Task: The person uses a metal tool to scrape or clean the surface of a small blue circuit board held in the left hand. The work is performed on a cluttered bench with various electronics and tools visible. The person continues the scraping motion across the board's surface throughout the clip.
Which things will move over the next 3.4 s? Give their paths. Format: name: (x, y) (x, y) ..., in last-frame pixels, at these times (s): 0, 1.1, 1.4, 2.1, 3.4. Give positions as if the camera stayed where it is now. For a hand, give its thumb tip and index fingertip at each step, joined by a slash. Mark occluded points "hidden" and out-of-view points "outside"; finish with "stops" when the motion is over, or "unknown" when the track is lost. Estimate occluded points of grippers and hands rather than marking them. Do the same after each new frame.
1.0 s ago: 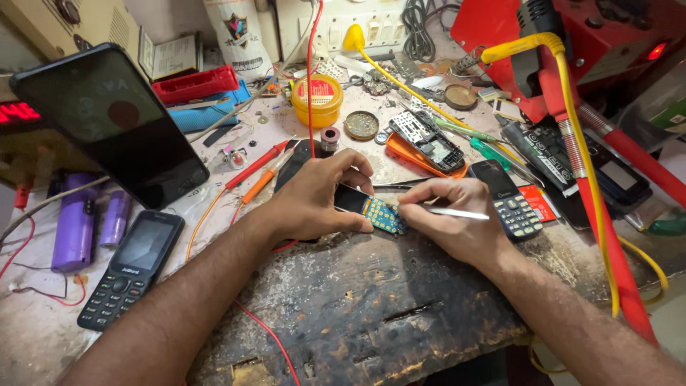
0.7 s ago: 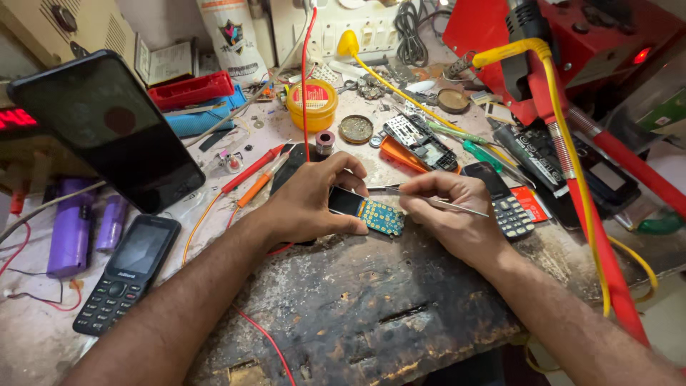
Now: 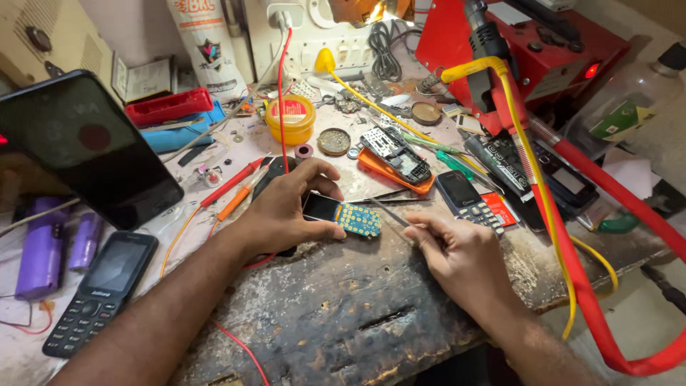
thin metal scraping tool: (399, 219) (406, 234) (406, 234) hidden hidden
clear plastic spray bottle: (622, 109) (613, 106) (623, 141) (417, 234) (414, 214)
small clear bottle cap: (676, 55) (685, 41) (655, 58) (470, 164) hidden
left hand: (342, 241)/(337, 182) (342, 236)/(336, 189) (349, 236)/(338, 185) (440, 304)/(428, 185) (405, 293)/(405, 210)
right hand: (410, 229)/(410, 216) (664, 45)/(655, 44) outside/(681, 69) (449, 172)/(432, 162) (507, 163)/(504, 152)

